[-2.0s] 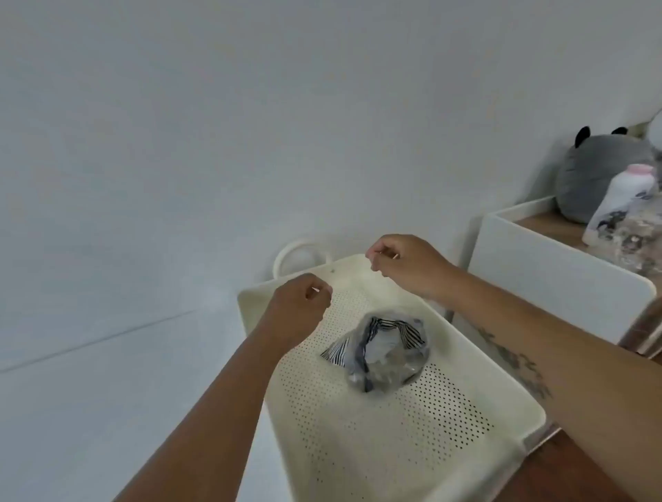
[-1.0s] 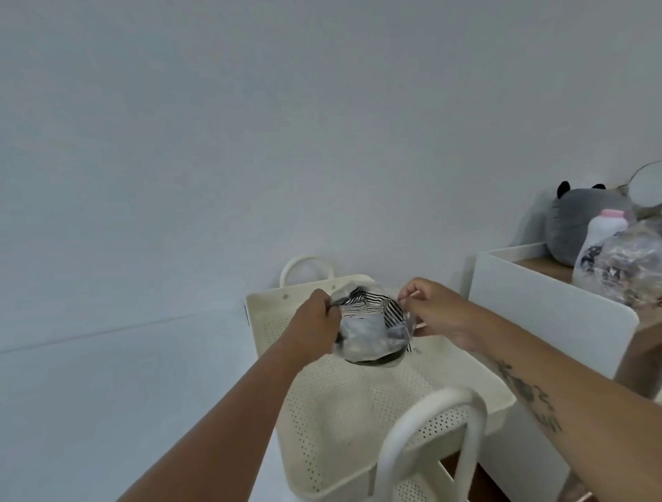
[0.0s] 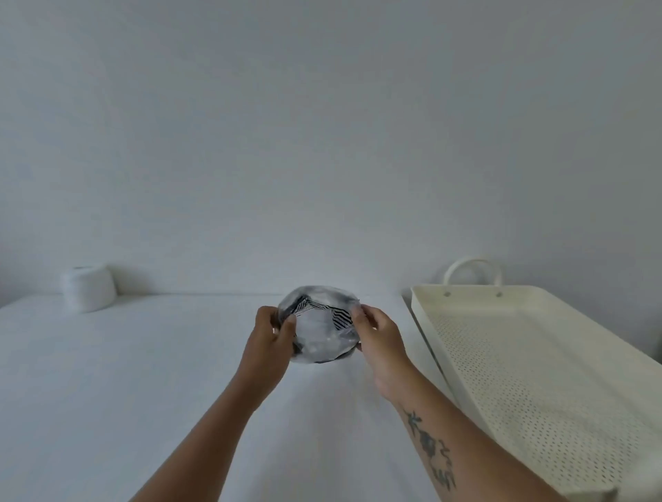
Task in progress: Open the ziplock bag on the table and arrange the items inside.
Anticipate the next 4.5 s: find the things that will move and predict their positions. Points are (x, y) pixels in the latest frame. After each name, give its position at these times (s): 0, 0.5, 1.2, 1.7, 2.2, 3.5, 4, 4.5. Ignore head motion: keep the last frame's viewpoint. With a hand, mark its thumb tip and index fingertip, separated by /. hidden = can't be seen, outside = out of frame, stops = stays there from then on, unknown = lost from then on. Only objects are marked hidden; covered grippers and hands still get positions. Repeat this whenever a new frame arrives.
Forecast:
clear ziplock bag with black stripes: (321, 324) (309, 333) (307, 351) (306, 341) (305, 347) (305, 358) (305, 344) (295, 341)
left hand: (289, 316)/(289, 324) (273, 340)/(284, 337) (257, 349)/(260, 347) (260, 334)/(278, 334) (279, 347)/(263, 353) (264, 343)/(255, 347) (260, 332)/(254, 338) (277, 350)/(253, 312)
right hand: (351, 304)/(349, 311) (346, 320)/(340, 322) (341, 331)/(348, 334) (353, 317)/(346, 311) (349, 327)/(344, 319) (354, 347)/(351, 341) (355, 336)/(353, 333) (345, 342)/(344, 339)

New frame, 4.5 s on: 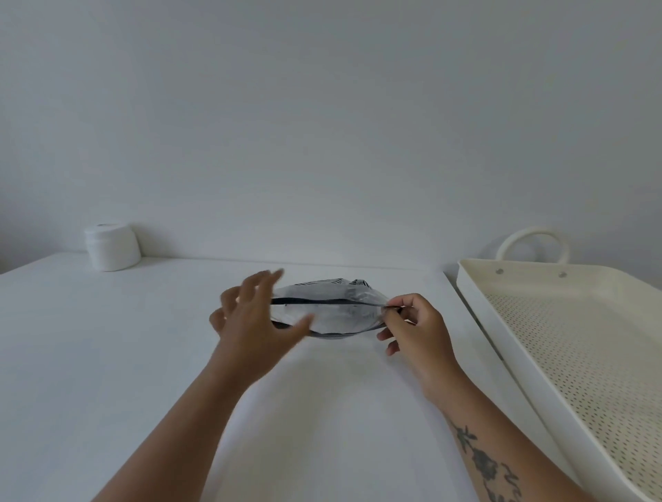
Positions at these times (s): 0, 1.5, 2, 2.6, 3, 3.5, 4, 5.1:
clear ziplock bag with black stripes: (331, 308) (345, 311) (341, 301) (350, 308) (347, 309) (347, 309) (349, 303) (350, 308)
left hand: (310, 317)/(283, 274) (324, 305)/(322, 311) (301, 297)/(294, 300) (322, 304)/(326, 302) (320, 305)/(324, 312) (334, 313)/(338, 318) (337, 317)/(338, 323) (340, 319)/(335, 324)
right hand: (388, 315)/(387, 311) (359, 333)/(365, 307) (397, 319)/(394, 305) (357, 320)/(352, 322) (351, 320)/(350, 314) (354, 317)/(351, 321) (345, 315)/(342, 319) (371, 301)/(369, 303)

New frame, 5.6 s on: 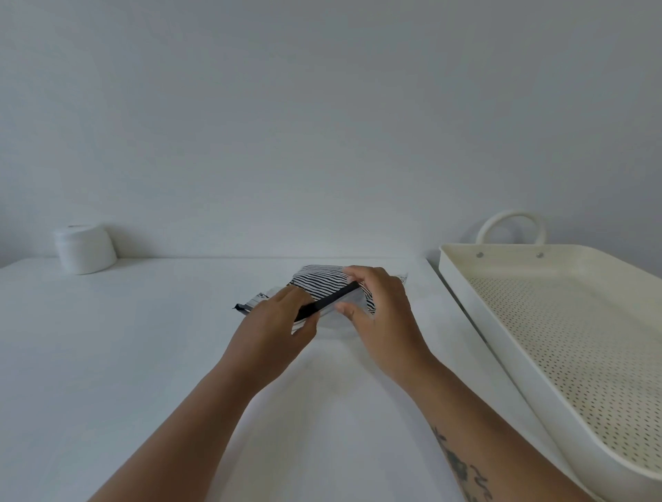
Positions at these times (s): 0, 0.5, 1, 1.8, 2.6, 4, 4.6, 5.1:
clear ziplock bag with black stripes: (321, 293) (321, 295) (307, 296) (298, 294) (298, 288) (327, 289) (325, 294) (329, 306)
left hand: (315, 313)/(311, 313) (322, 321)/(319, 320) (334, 322)/(329, 323) (329, 322)/(328, 322) (319, 319)/(318, 319) (311, 322)/(310, 318) (290, 330)/(292, 294) (315, 319)/(305, 306)
right hand: (338, 302)/(341, 275) (351, 305)/(351, 304) (338, 309)/(336, 314) (335, 312)/(334, 312) (344, 310)/(341, 310) (338, 312)/(332, 310) (356, 320)/(352, 315) (406, 307)/(376, 305)

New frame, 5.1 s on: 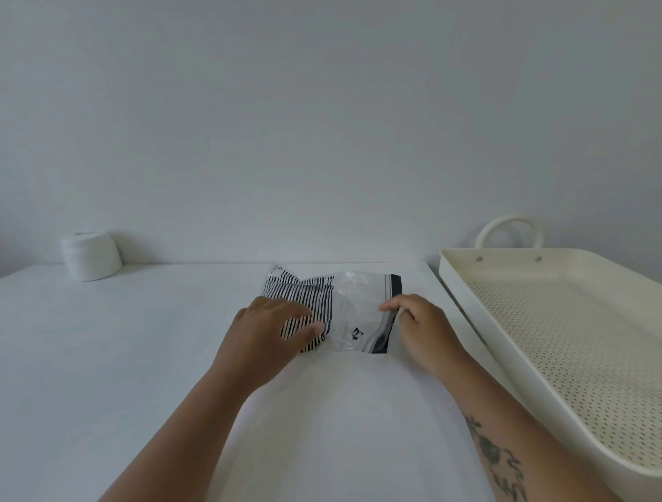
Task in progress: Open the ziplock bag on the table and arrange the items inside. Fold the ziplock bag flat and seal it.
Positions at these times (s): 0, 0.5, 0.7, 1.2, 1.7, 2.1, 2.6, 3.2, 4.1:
clear ziplock bag with black stripes: (333, 312) (327, 308) (322, 310) (328, 323) (331, 354) (338, 359) (337, 360) (339, 358) (339, 364)
left hand: (320, 324)/(309, 311) (303, 327)/(294, 304) (298, 329)/(287, 306) (303, 320)/(294, 292) (306, 323)/(296, 318) (292, 325)/(298, 324) (300, 331)/(298, 311) (302, 337)/(296, 353) (315, 332)/(307, 335)
right hand: (407, 311)/(378, 310) (334, 358)/(341, 312) (374, 344)/(356, 319) (345, 323)/(347, 311) (343, 325)/(340, 314) (308, 328)/(305, 303) (316, 337)/(316, 313) (359, 342)/(361, 315) (337, 324)/(335, 303)

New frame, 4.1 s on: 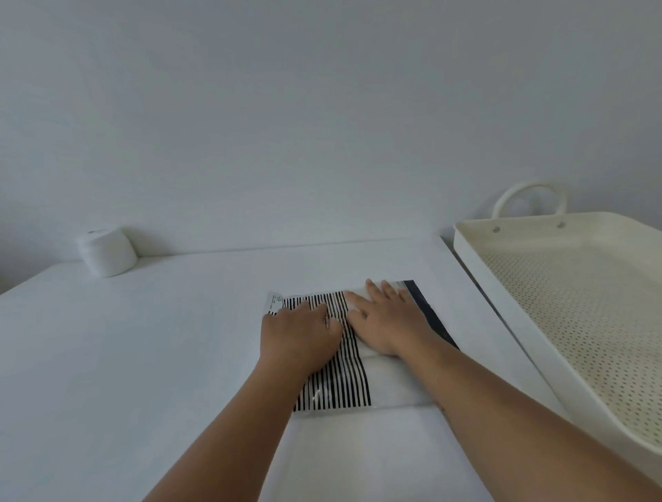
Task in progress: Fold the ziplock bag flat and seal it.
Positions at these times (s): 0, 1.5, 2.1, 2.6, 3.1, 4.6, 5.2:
clear ziplock bag with black stripes: (355, 347) (353, 347) (366, 354) (367, 352) (372, 361) (355, 356) (386, 342)
left hand: (329, 318)/(322, 320) (345, 366)/(315, 328) (341, 337)/(325, 303) (341, 341)/(324, 304) (352, 337)/(332, 290) (345, 355)/(322, 322) (378, 348)/(363, 313)
right hand: (351, 308)/(347, 286) (398, 363)/(407, 322) (349, 317)/(348, 287) (362, 317)/(365, 290) (422, 323)/(434, 308) (363, 346)/(353, 314) (405, 347)/(400, 306)

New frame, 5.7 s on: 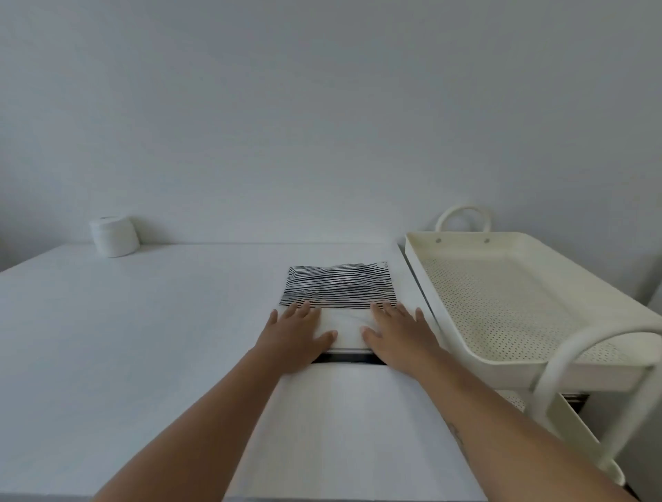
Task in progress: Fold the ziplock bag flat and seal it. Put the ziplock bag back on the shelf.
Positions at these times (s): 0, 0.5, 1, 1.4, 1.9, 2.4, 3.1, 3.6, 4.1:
clear ziplock bag with black stripes: (341, 311) (339, 314) (344, 285) (360, 241) (468, 198) (559, 223) (506, 239) (506, 278) (506, 279)
left hand: (333, 330)/(318, 303) (319, 362)/(325, 355) (317, 276)/(323, 277) (336, 157)/(336, 158) (429, 116)/(442, 114) (521, 144)/(528, 145) (493, 218)/(503, 221) (499, 305)/(504, 305) (510, 308)/(502, 295)
right hand: (363, 325)/(372, 301) (365, 357)/(358, 356) (370, 276)/(368, 284) (388, 158)/(385, 158) (520, 104)/(506, 104) (604, 133)/(594, 134) (543, 223)/(535, 226) (548, 316)/(529, 313) (544, 300)/(536, 293)

